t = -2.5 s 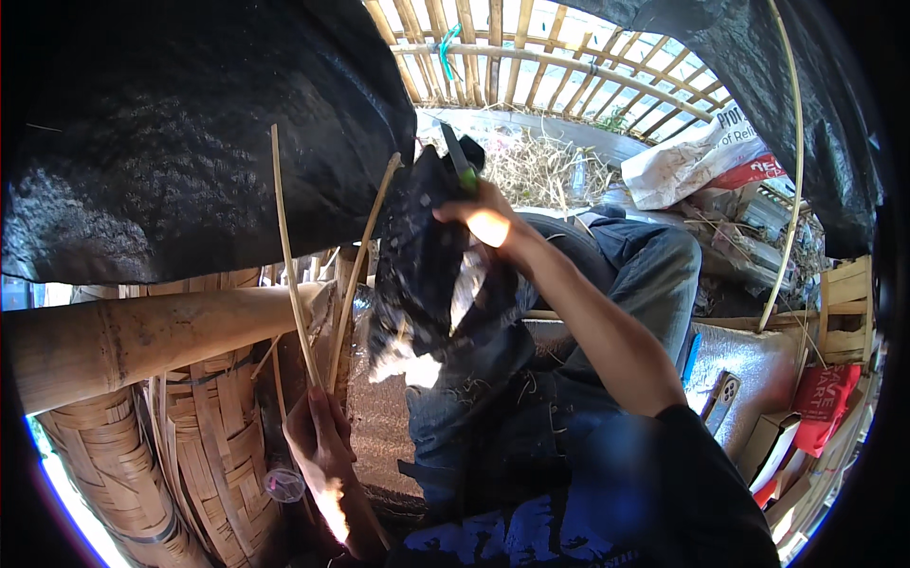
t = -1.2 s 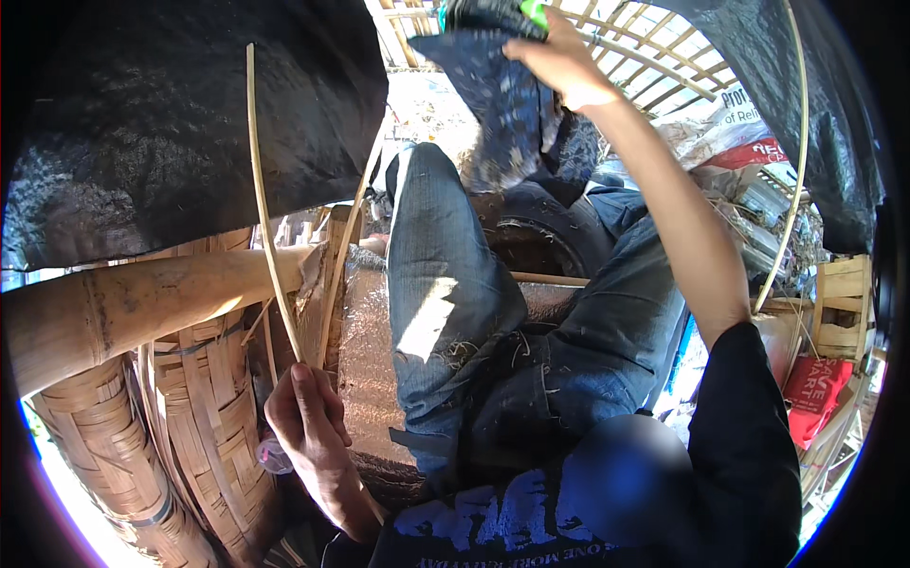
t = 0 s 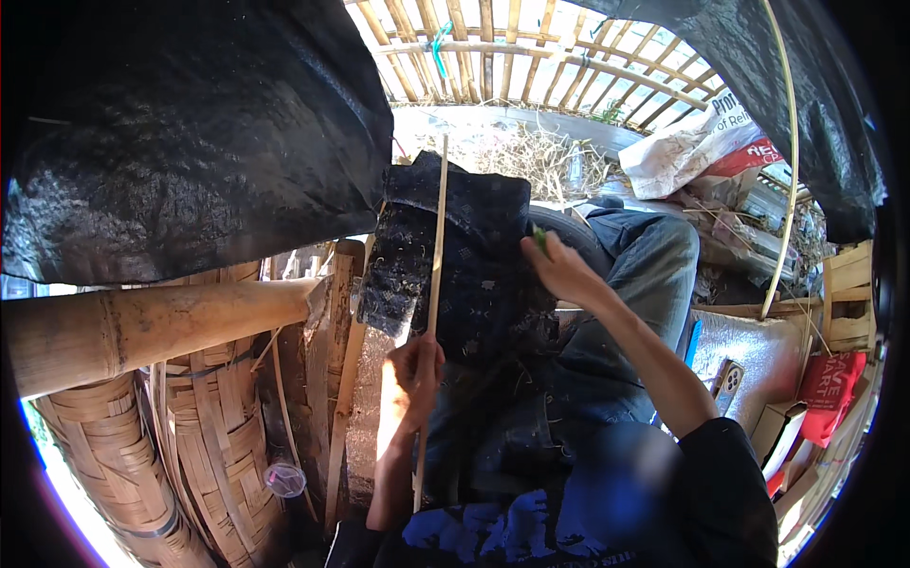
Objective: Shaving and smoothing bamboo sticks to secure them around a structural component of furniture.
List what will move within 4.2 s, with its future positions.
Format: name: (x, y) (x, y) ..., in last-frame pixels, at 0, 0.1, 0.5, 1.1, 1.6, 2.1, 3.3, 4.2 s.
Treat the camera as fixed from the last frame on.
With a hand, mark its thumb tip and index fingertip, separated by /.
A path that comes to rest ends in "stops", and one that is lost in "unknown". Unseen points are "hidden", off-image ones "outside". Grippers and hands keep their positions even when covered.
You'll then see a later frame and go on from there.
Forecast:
thin bamboo stick: (432, 319) (444, 321) (450, 317) (449, 335) (453, 361) (452, 348) (446, 335) (446, 335)
green-handled knife: (539, 236) (558, 224) (602, 172) (481, 270) (482, 203) (496, 209) (495, 206) (479, 304)
left hand: (430, 333)/(441, 364) (442, 333)/(450, 366) (449, 336)/(455, 363) (445, 356)/(454, 384) (446, 414)/(449, 432) (446, 381)/(450, 401) (418, 361)/(427, 384) (429, 366)/(434, 397)
right hand: (530, 249)/(542, 246) (556, 235)/(563, 233) (608, 180)/(624, 184) (487, 276)/(513, 277) (492, 213)/(491, 199) (504, 209)/(522, 219) (499, 209)/(512, 222) (497, 297)/(504, 308)

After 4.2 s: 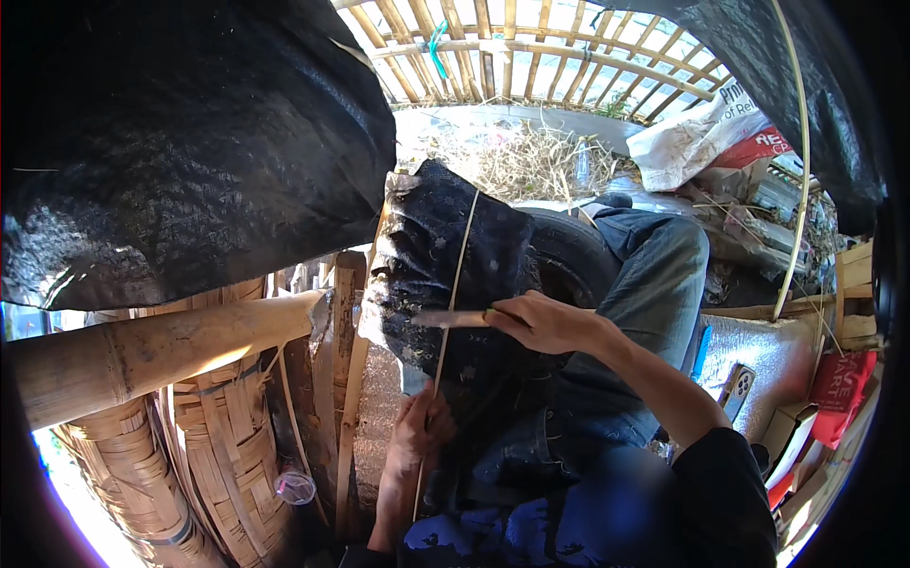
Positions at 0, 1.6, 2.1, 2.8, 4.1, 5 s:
thin bamboo stick: (442, 352) (451, 352) (460, 354) (454, 357) (443, 357) (465, 352)
green-handled knife: (476, 318) (483, 313) (495, 296) (503, 210) (485, 211) (504, 203)
left hand: (427, 383)/(432, 414) (442, 361)/(448, 387) (452, 364)/(460, 395) (451, 386)/(448, 408) (439, 381)/(446, 414) (462, 382)/(466, 413)
right hand: (494, 311)/(503, 320) (495, 310)/(502, 322) (506, 313)/(523, 306) (515, 210)/(524, 221) (489, 211)/(502, 221) (517, 199)/(534, 229)

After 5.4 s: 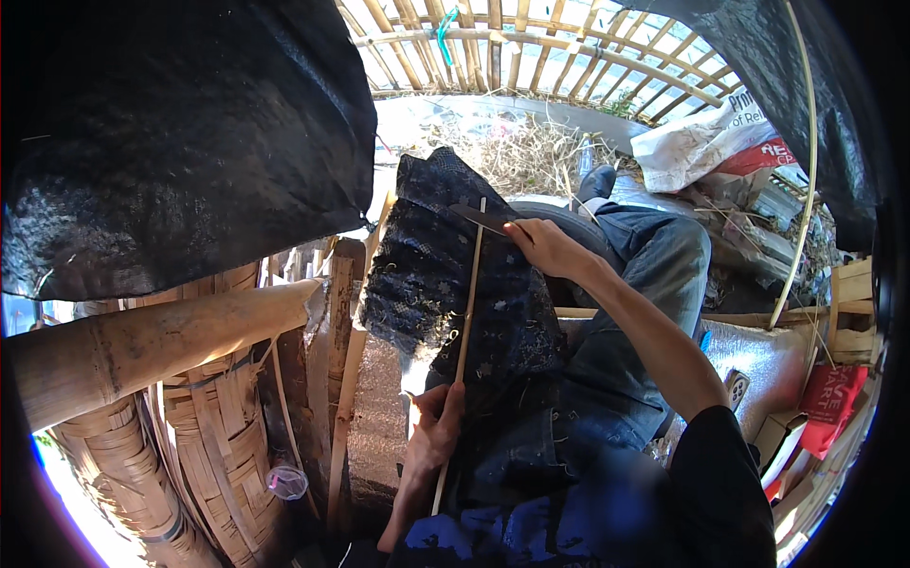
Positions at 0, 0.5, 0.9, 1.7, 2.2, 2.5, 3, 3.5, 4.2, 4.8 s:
thin bamboo stick: (464, 352) (461, 345) (445, 341) (463, 339) (461, 343) (455, 334) (446, 343) (449, 338) stops
green-handled knife: (500, 226) (501, 225) (469, 218) (487, 195) (486, 269) (511, 242) (477, 245) (492, 217) (491, 210) (485, 216)
left hand: (461, 383)/(463, 414) (456, 387)/(457, 423) (439, 363)/(443, 402) (459, 360)/(457, 387) (453, 361)/(452, 375) (451, 368)/(448, 394) (442, 366)/(441, 392) (445, 355)/(443, 383) stops
right hand: (507, 225)/(520, 240) (512, 234)/(519, 251) (478, 218)/(493, 238) (492, 196)/(507, 200) (500, 276)/(504, 287) (523, 243)/(533, 269) (490, 250)/(500, 258) (500, 227)/(514, 248) (504, 213)/(512, 229) (495, 225)/(515, 241)

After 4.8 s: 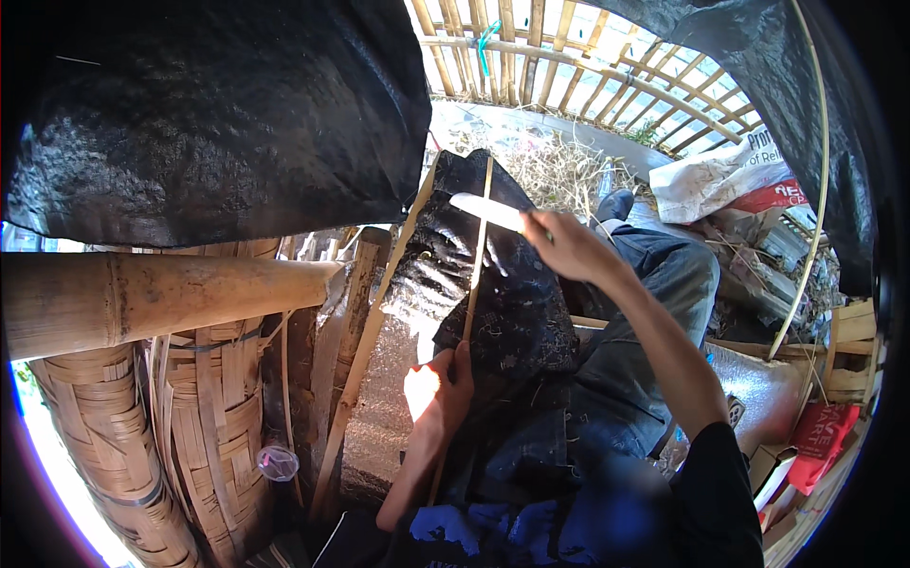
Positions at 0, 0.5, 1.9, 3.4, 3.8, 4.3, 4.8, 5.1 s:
thin bamboo stick: (468, 329) (472, 335) (461, 337) (481, 335) (461, 340) (462, 376) (467, 354) (470, 360)
green-handled knife: (516, 220) (517, 247) (504, 237) (513, 282) (508, 277) (509, 233) (535, 227) (529, 243)
left hand: (462, 345)/(456, 372) (469, 351)/(461, 374) (459, 346)/(454, 388) (474, 354)/(462, 370) (454, 370)/(446, 396) (455, 402)/(449, 429) (462, 380)/(451, 405) (470, 385)/(459, 396)
right hand: (525, 229)/(541, 247) (525, 250)/(547, 267) (519, 248)/(532, 255) (529, 290)/(530, 303) (521, 284)/(533, 278) (515, 244)/(528, 244) (548, 224)/(562, 239) (539, 246)/(559, 260)

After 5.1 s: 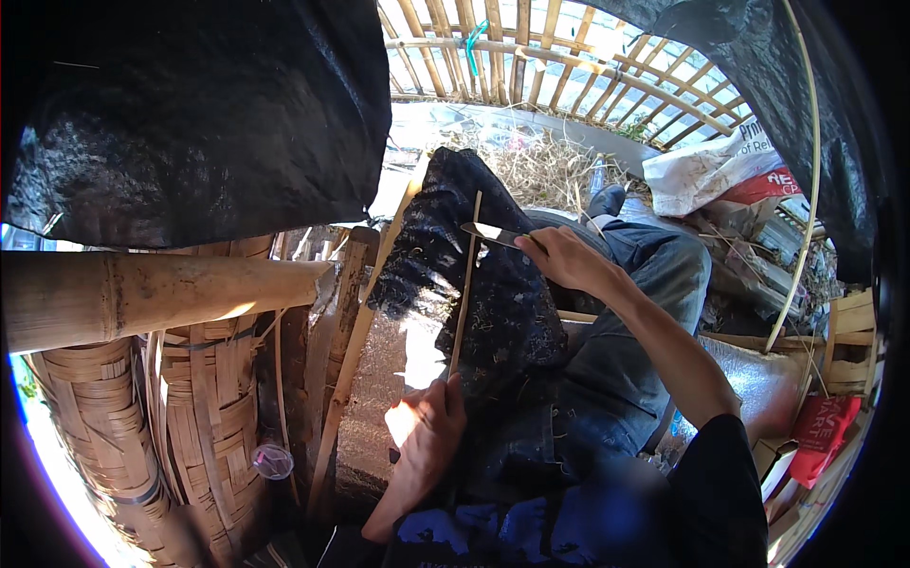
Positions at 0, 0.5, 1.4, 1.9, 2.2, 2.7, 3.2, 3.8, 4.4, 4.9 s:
thin bamboo stick: (455, 355) (455, 343) (459, 336) (458, 327) (450, 327) (451, 327) (450, 336) (444, 340) (489, 299) (455, 283)
green-handled knife: (512, 239) (513, 241) (508, 285) (515, 202) (488, 282) (499, 274) (483, 233) (481, 231) (554, 174) (518, 207)
left hand: (456, 380)/(445, 391) (444, 363)/(455, 396) (459, 362)/(448, 362) (454, 344)/(447, 367) (446, 345)/(439, 369) (452, 344)/(450, 368) (449, 353)/(446, 377) (440, 370)/(439, 396) (476, 344)/(479, 356) (450, 341)/(467, 356)
right hand: (522, 241)/(543, 255) (524, 243)/(545, 259) (517, 285)/(534, 304) (523, 209)/(541, 225) (504, 274)/(514, 285) (509, 279)/(526, 275) (488, 235)/(507, 237) (496, 237)/(500, 221) (516, 193)/(521, 198) (525, 217)/(527, 218)

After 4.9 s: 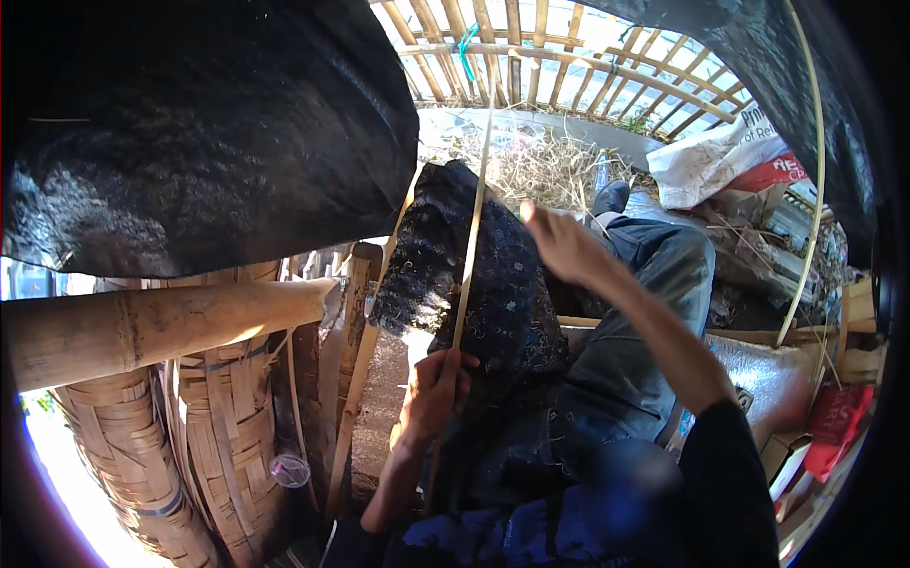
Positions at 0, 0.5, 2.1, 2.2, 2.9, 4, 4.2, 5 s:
thin bamboo stick: (465, 291) (482, 302) (474, 335) (472, 333) (483, 296) (478, 307) (474, 306) (489, 286)
green-handled knife: (528, 212) (501, 310) (507, 222) (505, 216) (542, 169) (508, 304) (505, 302) (516, 288)
left hand: (460, 349)/(477, 364) (477, 346)/(489, 362) (446, 423)/(459, 441) (443, 428)/(456, 446) (454, 367)/(473, 394) (460, 376)/(465, 410) (458, 379)/(461, 412) (456, 380)/(456, 412)
right hand: (535, 222)/(537, 222) (508, 319)/(531, 311) (510, 233)/(529, 229) (512, 226)/(529, 218) (522, 188)/(535, 204) (510, 310)/(535, 321) (505, 308)/(530, 318) (522, 293)/(539, 303)

